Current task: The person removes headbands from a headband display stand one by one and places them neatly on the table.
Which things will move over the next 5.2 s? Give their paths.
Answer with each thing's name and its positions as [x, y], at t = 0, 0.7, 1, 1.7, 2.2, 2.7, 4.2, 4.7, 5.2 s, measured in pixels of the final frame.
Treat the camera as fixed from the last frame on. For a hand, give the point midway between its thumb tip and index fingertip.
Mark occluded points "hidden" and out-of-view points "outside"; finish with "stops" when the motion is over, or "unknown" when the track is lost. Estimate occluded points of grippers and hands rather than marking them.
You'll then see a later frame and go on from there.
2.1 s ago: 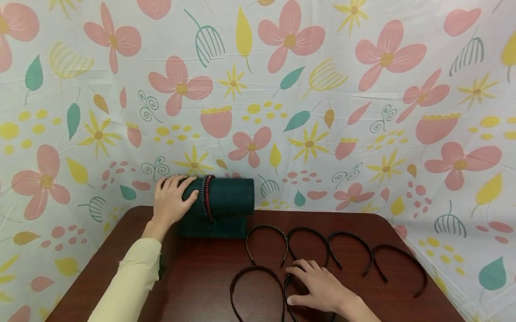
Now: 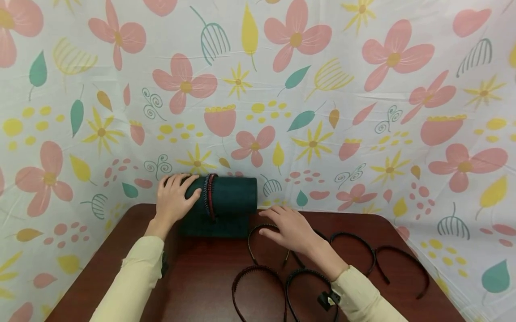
red toothed headband: [210, 196] [210, 196] [210, 196] [210, 196] [210, 196] [210, 194] [223, 194] [233, 195] [241, 195]
right hand: [268, 223] [256, 209] [251, 201] [239, 192] [225, 190] [217, 191] [229, 194] [238, 194] [247, 194]

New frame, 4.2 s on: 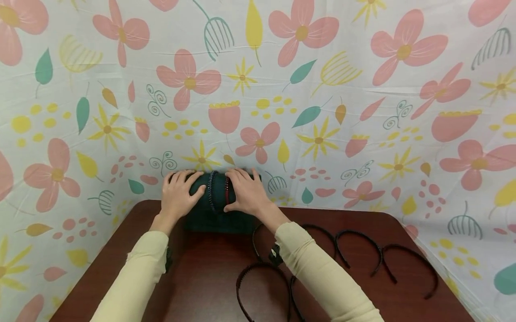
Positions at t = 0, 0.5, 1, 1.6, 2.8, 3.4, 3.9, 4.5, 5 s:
red toothed headband: [227, 191] [237, 192] [246, 192] [260, 192] [289, 217] [315, 238] [332, 254] [345, 274] [353, 289]
right hand: [233, 192] [242, 191] [252, 191] [265, 190] [292, 210] [317, 227] [331, 242] [344, 262] [350, 275]

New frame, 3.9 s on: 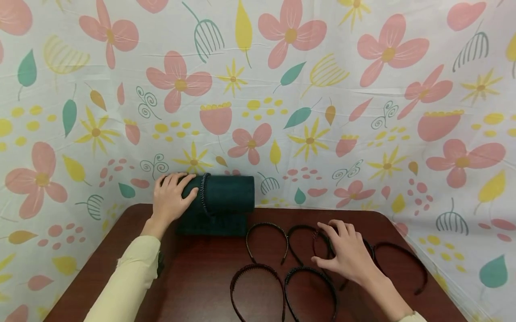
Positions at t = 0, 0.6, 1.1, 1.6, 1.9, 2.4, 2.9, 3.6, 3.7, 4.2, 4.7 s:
red toothed headband: [324, 252] [337, 271] [345, 286] [348, 291] [349, 293] [351, 296] stops
right hand: [323, 241] [336, 260] [342, 274] [345, 284] [345, 285] [346, 285] [336, 265] [303, 244] [300, 241] [286, 234] [281, 232]

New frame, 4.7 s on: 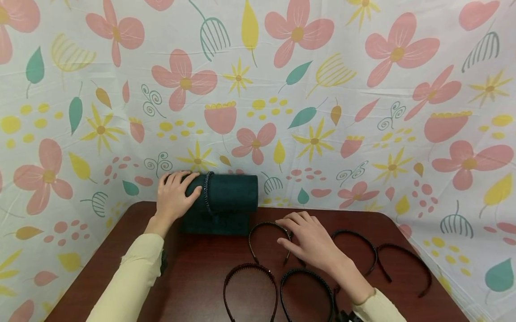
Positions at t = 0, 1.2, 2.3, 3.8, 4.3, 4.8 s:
black wavy toothed headband: [206, 193] [206, 193] [206, 193] [206, 194] [215, 195] [223, 195]
right hand: [285, 232] [262, 216] [239, 199] [213, 194] [219, 194] [229, 193]

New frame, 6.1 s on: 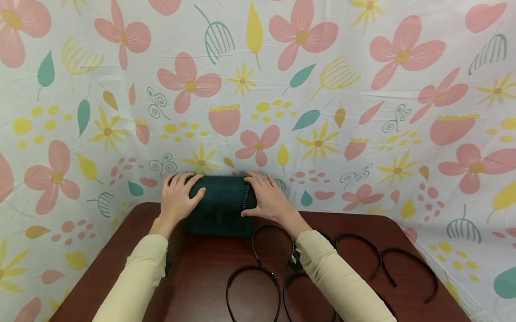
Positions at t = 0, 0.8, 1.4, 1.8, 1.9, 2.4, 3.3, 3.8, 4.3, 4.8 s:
black wavy toothed headband: [247, 197] [265, 196] [289, 203] [299, 210] [301, 212] [319, 224] [351, 249] [370, 262] [378, 275] [401, 294]
right hand: [251, 196] [269, 193] [290, 197] [299, 203] [302, 205] [319, 214] [353, 236] [369, 250] [377, 263] [400, 281]

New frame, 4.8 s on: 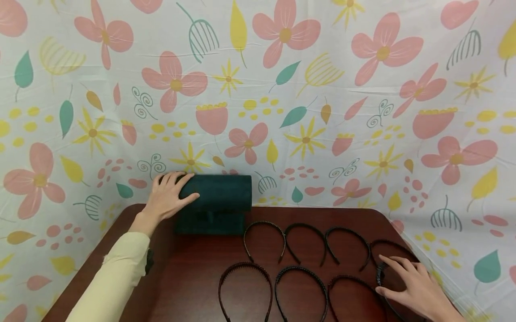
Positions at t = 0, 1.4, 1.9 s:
black wavy toothed headband: [388, 284] [402, 303] hidden
right hand: [387, 271] [398, 290] unknown

